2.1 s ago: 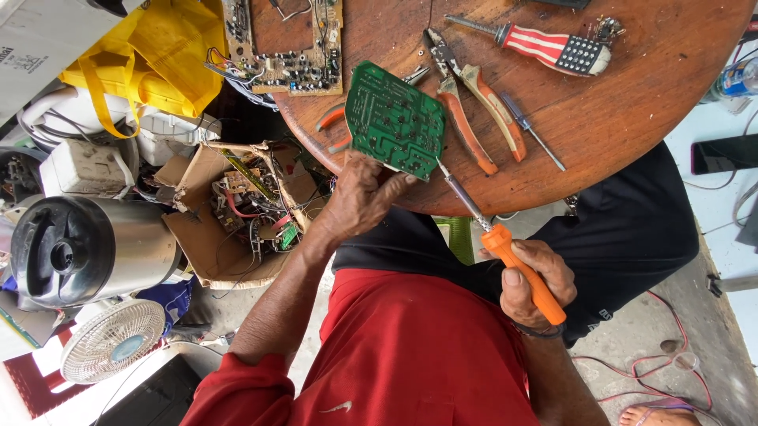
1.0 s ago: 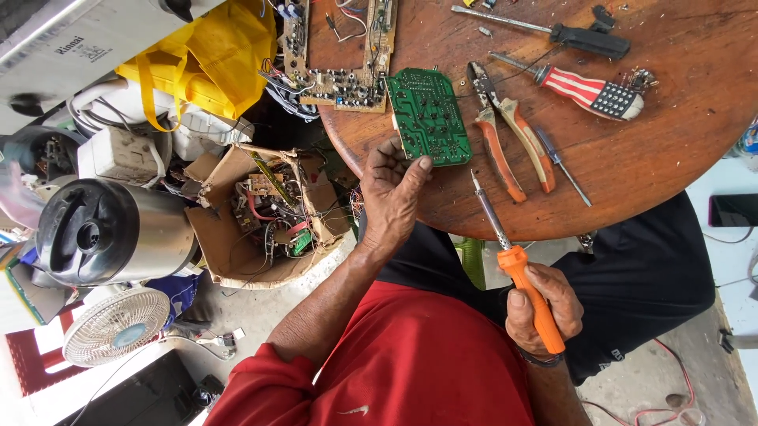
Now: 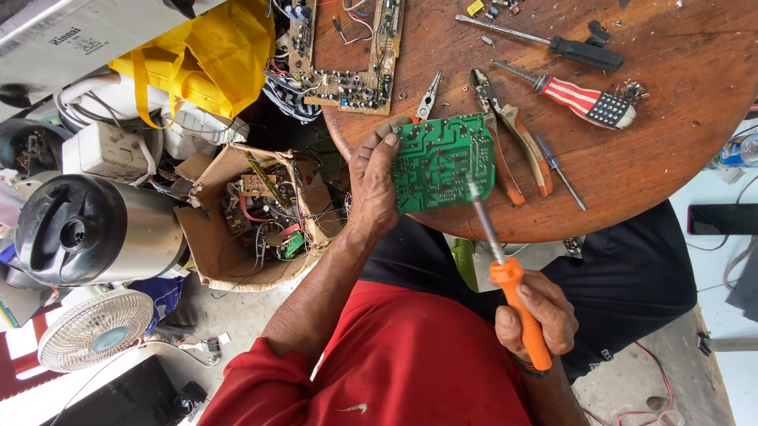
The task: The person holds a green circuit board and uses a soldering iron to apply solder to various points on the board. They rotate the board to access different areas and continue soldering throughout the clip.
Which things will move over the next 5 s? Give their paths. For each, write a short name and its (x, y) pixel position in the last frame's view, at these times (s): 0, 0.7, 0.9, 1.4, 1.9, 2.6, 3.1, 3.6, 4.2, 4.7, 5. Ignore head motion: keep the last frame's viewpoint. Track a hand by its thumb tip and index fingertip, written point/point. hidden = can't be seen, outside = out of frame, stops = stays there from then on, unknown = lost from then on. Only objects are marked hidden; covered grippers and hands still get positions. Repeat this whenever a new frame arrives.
green circuit board: (442, 163) (503, 239) (495, 238) (497, 228) (466, 196) (457, 204) stops
orange-handled soldering iron: (507, 273) (610, 231) (602, 230) (595, 219) (503, 298) (485, 285) (481, 282) stops
left hand: (394, 136)/(406, 121) (399, 239)/(481, 161) (414, 260)/(475, 160) (436, 245)/(477, 152) (410, 227)/(427, 148) (415, 236)/(426, 163) (422, 233)/(430, 160) (426, 236)/(431, 163) (431, 242)/(432, 165) stops
right hand: (505, 311)/(525, 291) (565, 254)/(608, 256) (555, 254)/(599, 256) (551, 247)/(595, 243) (499, 341)/(562, 359) (479, 328)/(502, 307) (475, 323)/(496, 303) stops

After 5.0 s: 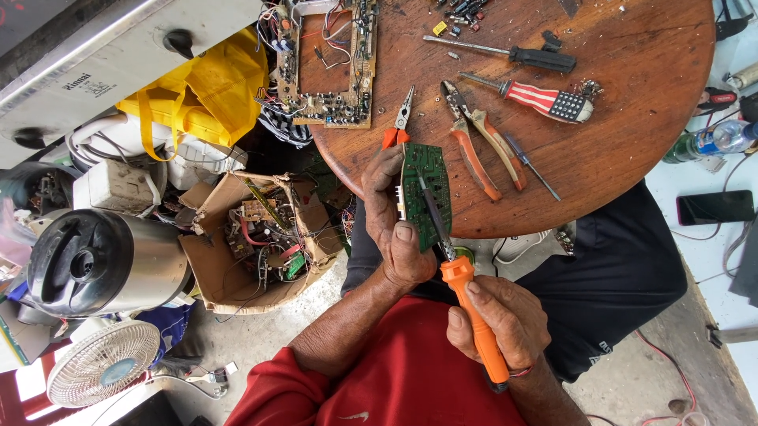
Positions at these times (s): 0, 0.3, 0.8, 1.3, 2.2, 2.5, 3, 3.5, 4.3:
green circuit board: (425, 195) (425, 194) (428, 194) (430, 191) (436, 191) (436, 194) (427, 209) (417, 239) (421, 241)
orange-handled soldering iron: (456, 272) (458, 271) (461, 270) (464, 274) (462, 269) (462, 271) (532, 282) (561, 283) (561, 279)
left hand: (402, 227)/(402, 163) (404, 228)/(404, 162) (408, 227)/(405, 163) (408, 223)/(405, 161) (403, 216)/(407, 155) (403, 219)/(410, 159) (381, 159)/(422, 150) (391, 157)/(447, 181) (396, 158)/(450, 187)
right hand: (454, 311)/(471, 288) (454, 312)/(473, 287) (457, 309)/(476, 286) (462, 312)/(479, 289) (457, 307)/(476, 285) (456, 309)/(476, 287) (529, 306)/(558, 297) (603, 307)/(590, 285) (601, 300)/(575, 293)

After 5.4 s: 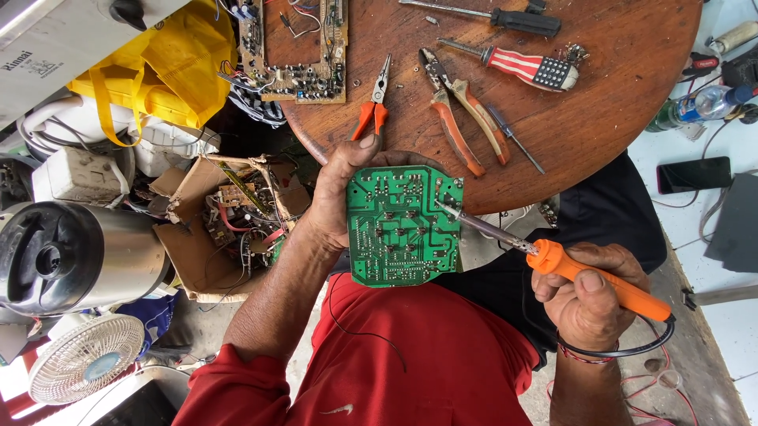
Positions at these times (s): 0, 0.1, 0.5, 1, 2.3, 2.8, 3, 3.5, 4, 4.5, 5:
left hand: (372, 141)/(434, 168) (372, 142)/(438, 170) (369, 141)/(436, 170) (371, 142)/(437, 171) (374, 138)/(437, 169) (375, 138)/(437, 168) (375, 138)/(437, 168) (368, 136)/(437, 170) (372, 142)/(440, 174) (379, 159)/(442, 175) (367, 155)/(426, 160)
right hand: (582, 275)/(572, 260) (582, 276)/(570, 261) (595, 283)/(584, 269) (585, 281)/(576, 265) (586, 268)/(573, 252) (586, 266)/(574, 248) (581, 269)/(570, 252) (592, 283)/(577, 260) (584, 278)/(570, 253) (583, 271)/(569, 250) (589, 286)/(582, 262)

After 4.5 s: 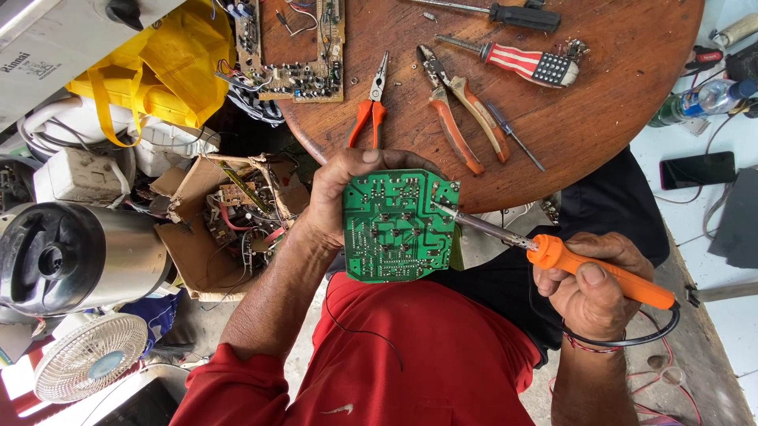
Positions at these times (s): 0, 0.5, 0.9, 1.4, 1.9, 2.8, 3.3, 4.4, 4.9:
orange-handled soldering iron: (546, 251) (556, 259) (553, 256) (556, 254) (565, 251) (538, 253) (547, 249) (545, 234) (548, 235)
left hand: (376, 158)/(441, 174) (365, 154)/(424, 159) (364, 155)/(425, 161) (366, 155)/(429, 162) (363, 154)/(419, 151) (367, 162)/(426, 160) (375, 169)/(438, 176) (373, 165)/(436, 163) (377, 165)/(439, 163)
right hand: (584, 270)/(569, 249) (590, 285)/(583, 261) (585, 279)/(579, 258) (592, 277)/(580, 258) (598, 277)/(593, 258) (568, 277)/(563, 254) (584, 268)/(572, 247) (586, 248)/(568, 230) (587, 250)/(575, 229)

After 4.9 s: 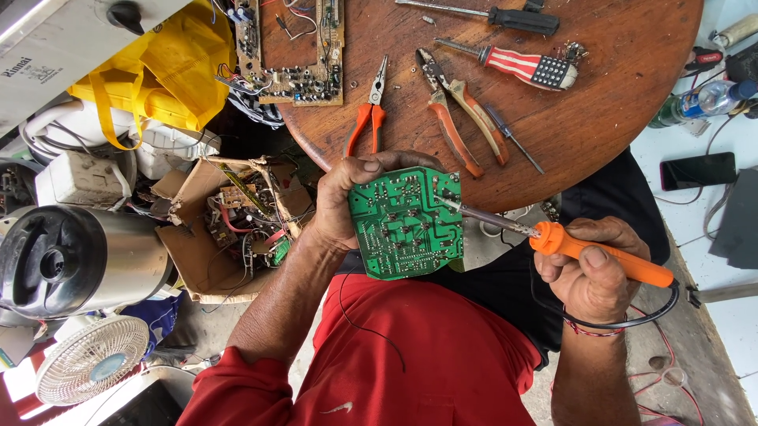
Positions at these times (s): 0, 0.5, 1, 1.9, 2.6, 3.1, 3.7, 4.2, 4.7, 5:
green circuit board: (405, 222) (407, 224) (406, 222) (459, 256) (418, 153) (406, 135) (411, 140) (420, 140) stops
orange-handled soldering iron: (547, 238) (546, 243) (569, 241) (520, 176) (528, 154) (453, 232) (447, 238) (447, 243) (451, 254) (452, 255)
left hand: (376, 170)/(437, 167) (378, 170)/(438, 166) (368, 168)/(428, 160) (436, 221)/(461, 213) (377, 157)/(387, 153) (375, 160)/(378, 150) (379, 169)/(383, 158) (384, 177)/(387, 154) stops
right hand: (586, 253)/(574, 232) (582, 260)/(569, 241) (606, 271)/(592, 249) (499, 213)/(529, 197) (509, 201)/(524, 176) (454, 267)/(468, 242) (451, 272)/(464, 248) (449, 278)/(462, 253) (454, 290)/(468, 266) (457, 292)/(467, 267)

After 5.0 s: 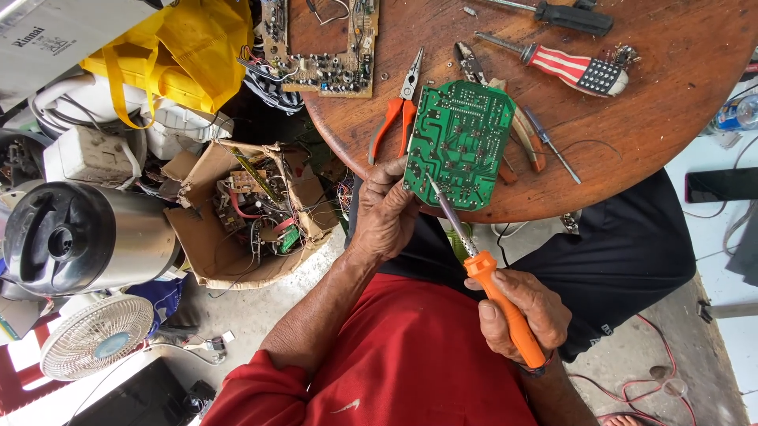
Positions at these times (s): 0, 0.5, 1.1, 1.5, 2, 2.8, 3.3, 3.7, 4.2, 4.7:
green circuit board: (458, 146) (458, 145) (460, 145) (459, 145) (455, 141) (452, 109) (452, 120) (452, 120) (452, 120) (460, 114)
orange-handled soldering iron: (481, 265) (484, 266) (490, 265) (489, 265) (485, 261) (490, 216) (509, 229) (538, 252) (543, 255) (544, 263)
small yellow electronic component: hidden hidden hidden hidden hidden (409, 141) (397, 140) (438, 25) outside outside
left hand: (411, 182)/(416, 158) (409, 181)/(416, 157) (413, 179)/(419, 155) (415, 179)/(417, 155) (413, 177)/(417, 152) (410, 148)/(409, 131) (394, 141)/(394, 126) (438, 26)/(438, 23) (465, 145)/(458, 65) (447, 186)/(466, 74)
right hand: (484, 303)/(496, 279) (492, 302)/(502, 278) (497, 303)/(510, 280) (495, 303)/(506, 280) (491, 297)/(502, 275) (482, 249)/(490, 227) (503, 264)/(512, 240) (531, 293)/(546, 267) (536, 295)/(549, 269) (537, 303)/(551, 279)

